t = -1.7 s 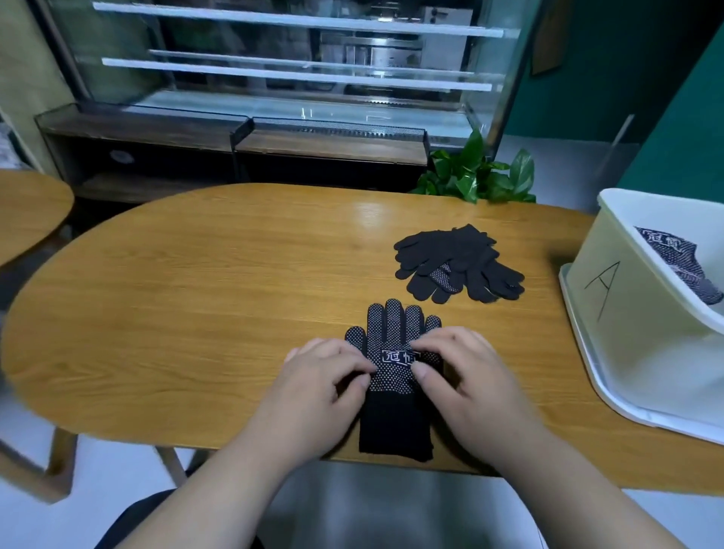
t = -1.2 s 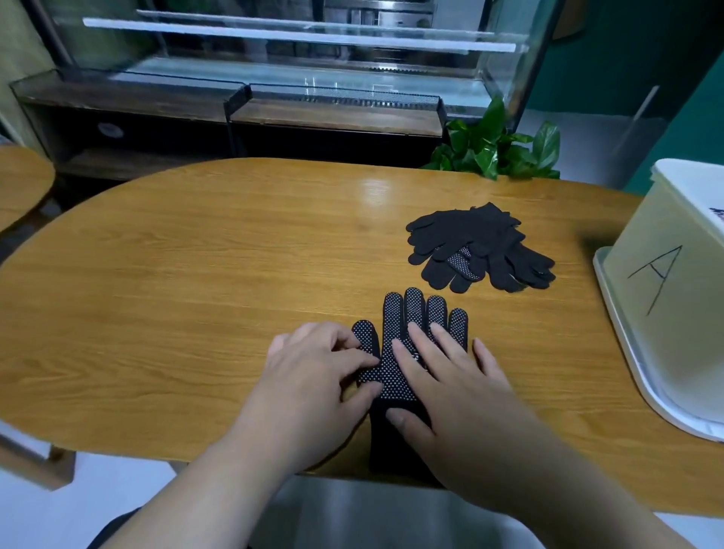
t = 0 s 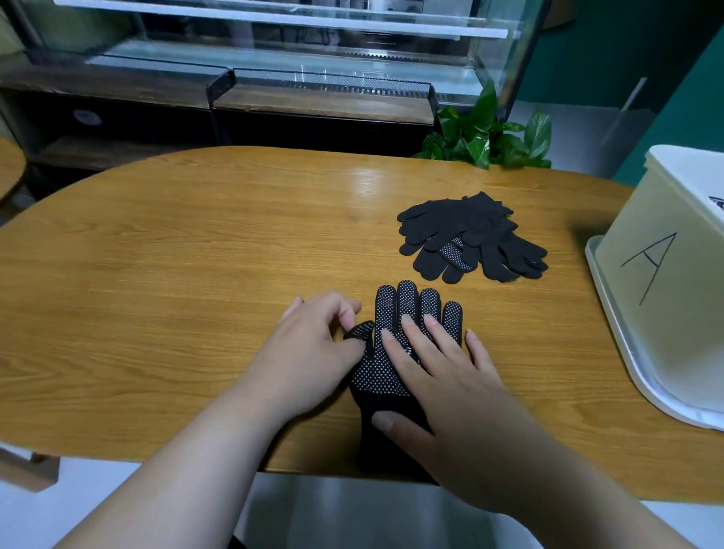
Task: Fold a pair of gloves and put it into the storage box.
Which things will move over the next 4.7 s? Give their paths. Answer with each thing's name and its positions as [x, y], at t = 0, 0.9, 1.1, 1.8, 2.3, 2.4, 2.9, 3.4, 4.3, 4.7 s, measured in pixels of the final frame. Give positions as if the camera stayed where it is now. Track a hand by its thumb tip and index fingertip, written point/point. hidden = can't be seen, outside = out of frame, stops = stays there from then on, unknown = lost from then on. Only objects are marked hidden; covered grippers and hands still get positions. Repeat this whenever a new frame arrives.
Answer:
pair of black dotted gloves: [395, 374] [409, 378] [408, 379] [408, 380] [409, 377] [409, 377] [407, 381] [408, 381] [409, 393] [410, 420]
left hand: [363, 342]/[350, 334] [376, 384]/[402, 361] [367, 385]/[402, 373] [394, 421]/[401, 392] [374, 332]/[381, 330] [361, 313]/[371, 308] [393, 307]/[389, 291] [408, 296]/[395, 291] [399, 341]/[411, 326] unknown
right hand: [381, 408]/[387, 323] [402, 398]/[421, 301] [412, 391]/[397, 343] [410, 413]/[394, 380] [449, 338]/[438, 324] [462, 315]/[458, 298] [440, 307]/[450, 311] [420, 306]/[438, 307] [434, 377]/[456, 364] [429, 438]/[433, 409]

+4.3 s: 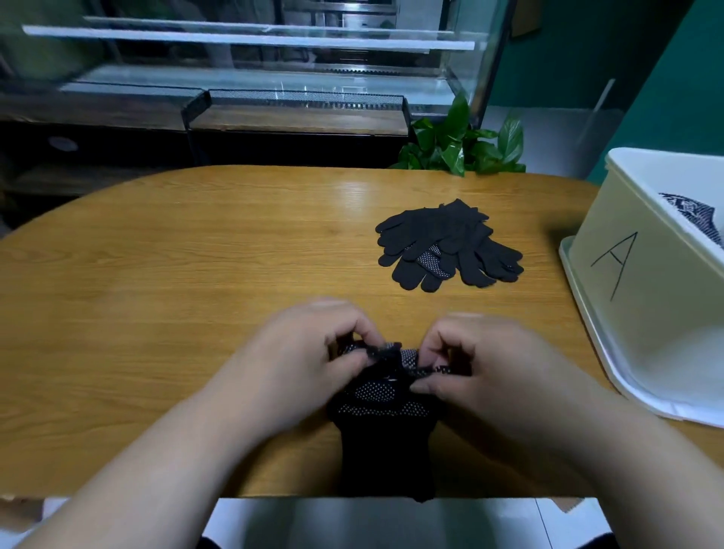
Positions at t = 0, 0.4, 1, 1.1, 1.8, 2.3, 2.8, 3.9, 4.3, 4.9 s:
pair of black dotted gloves: [386, 408] [388, 435] [387, 449] [385, 450] [386, 441] [390, 446] [384, 461] [382, 418] [392, 403] [400, 444]
right hand: [411, 389]/[431, 374] [407, 452]/[410, 421] [419, 478]/[399, 466] [441, 437]/[428, 432] [398, 445]/[411, 371] [395, 444]/[426, 418] [412, 470]/[412, 462] [417, 450]/[413, 446] [432, 408]/[428, 400] [434, 418]/[396, 389]

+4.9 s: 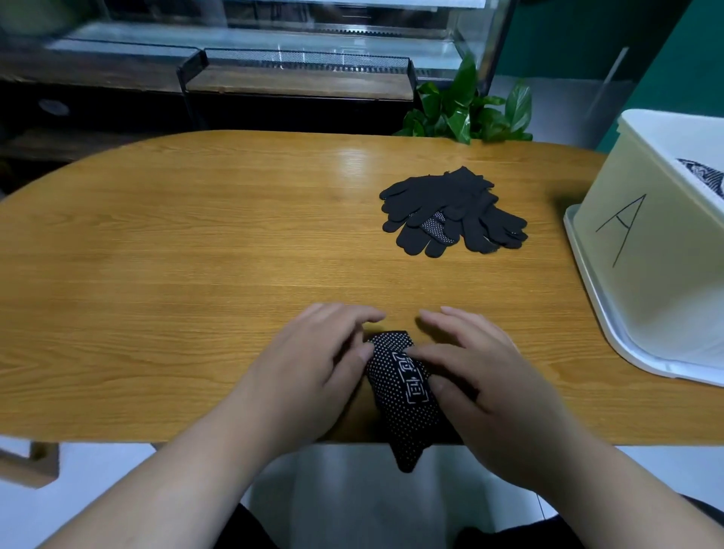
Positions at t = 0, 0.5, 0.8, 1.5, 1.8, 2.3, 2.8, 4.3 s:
pair of black dotted gloves: [405, 394] [407, 414] [413, 418] [408, 427] [426, 412] [698, 467] outside [723, 249]
left hand: [371, 343]/[389, 319] [367, 384]/[371, 376] [371, 394]/[364, 384] [379, 399]/[374, 384] [379, 399]/[390, 383] [610, 414]/[595, 356] outside [703, 240]/[675, 224]
right hand: [438, 371]/[400, 345] [416, 363]/[408, 349] [441, 355]/[429, 354] [417, 397]/[439, 396] [432, 385]/[441, 374] outside outside outside

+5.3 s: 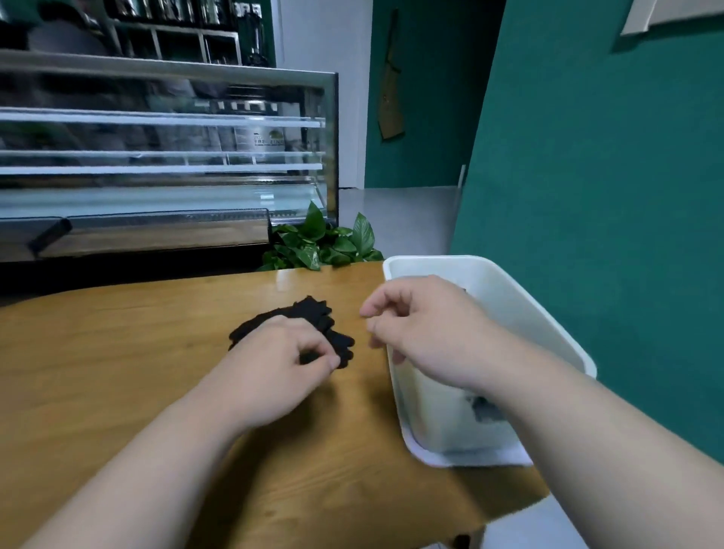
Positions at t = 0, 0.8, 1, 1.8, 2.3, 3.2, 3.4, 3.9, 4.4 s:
black dotted work glove: [283, 316] [283, 316] [280, 327] [261, 369] [204, 394] [190, 332] [155, 447] [167, 496] [167, 496]
black dotted work glove: [263, 370] [263, 370] [263, 370] [263, 370] [263, 370] [263, 370] [263, 370] [263, 370] [254, 356]
left hand: [338, 358]/[336, 369] [187, 402]/[192, 407] [193, 395]/[200, 399] [196, 394]/[184, 342] [158, 379]/[160, 396] [85, 368]/[96, 383] [76, 365]/[92, 378] [126, 381]/[130, 393] [156, 390]/[158, 406]
right hand: [373, 323]/[363, 327] [278, 342]/[283, 349] [301, 331]/[296, 319] [240, 328]/[235, 331] [157, 380]/[175, 388] [166, 307]/[180, 318] [151, 476]/[169, 465] [198, 401]/[211, 411] [248, 348]/[261, 347]

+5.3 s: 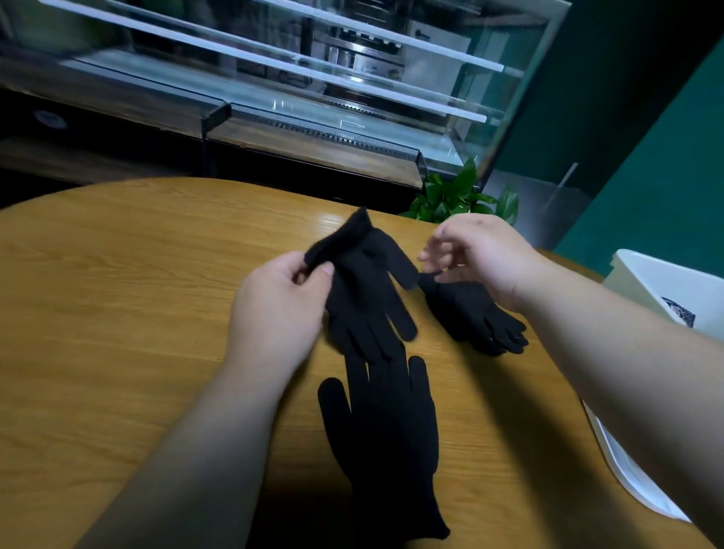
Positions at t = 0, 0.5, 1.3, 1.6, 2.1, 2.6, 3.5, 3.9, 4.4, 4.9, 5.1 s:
black dotted work glove: [364, 289] [295, 299] [289, 326] stops
black dotted work glove: [473, 314] [465, 300] [428, 305] [412, 309] [385, 318] [381, 284] [397, 436] [410, 319] [380, 372] [392, 426] [395, 431]
left hand: [328, 258]/[337, 271] [271, 300]/[288, 270] [396, 325]/[378, 261] [386, 307]/[393, 328] [364, 292]/[380, 303] [301, 256]/[324, 273] [335, 435]/[348, 455] [317, 388]/[327, 410] [313, 385]/[327, 408] [334, 439]/[354, 443] [342, 470]/[365, 451]
right hand: [434, 235]/[432, 247] [464, 310]/[472, 318] [465, 258]/[467, 263] [443, 244]/[432, 266] [375, 324]/[368, 289] [409, 245]/[411, 262] [417, 465]/[412, 463] [434, 234]/[441, 252] [402, 339]/[391, 329] [395, 505]/[384, 485] [406, 509]/[402, 496]

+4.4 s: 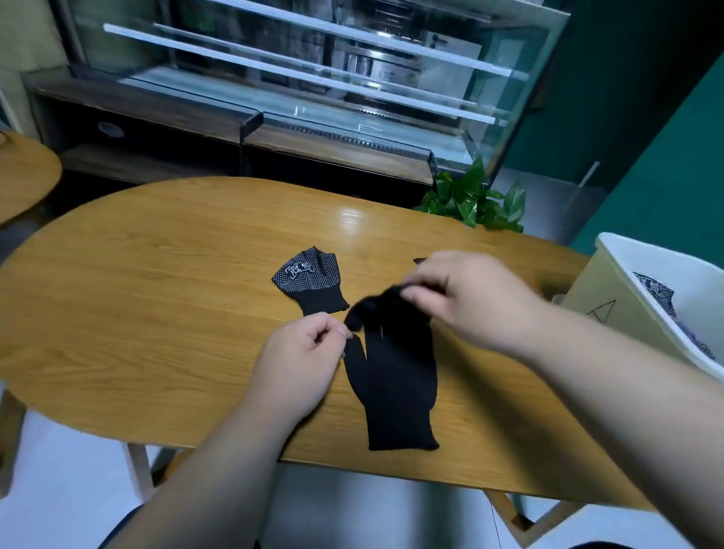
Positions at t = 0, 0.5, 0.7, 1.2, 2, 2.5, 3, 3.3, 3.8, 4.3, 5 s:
black dotted work glove: [397, 380] [397, 380] [397, 380] [397, 380] [413, 462] [481, 447] [498, 414] [477, 422] [506, 410] [505, 398] [468, 436]
black dotted work glove: [387, 308] [396, 358] [398, 361] [404, 378] [439, 414] [538, 512] [565, 481] [528, 484] [553, 466] [554, 451] [525, 500]
left hand: [337, 329]/[347, 344] [352, 373]/[368, 374] [359, 396]/[376, 381] [369, 403]/[381, 384] [418, 473]/[422, 460] [516, 497]/[500, 460] outside/[613, 519] outside outside [550, 516]/outside [525, 399]/[531, 381]
right hand: [405, 291]/[397, 287] [399, 417]/[391, 407] [407, 419]/[404, 413] [396, 450]/[391, 439] [442, 469]/[439, 463] [553, 374]/[553, 374] [607, 331]/[580, 329] [570, 353]/[545, 355] [616, 322]/[579, 340] [616, 316]/[579, 329] [544, 384]/[551, 399]

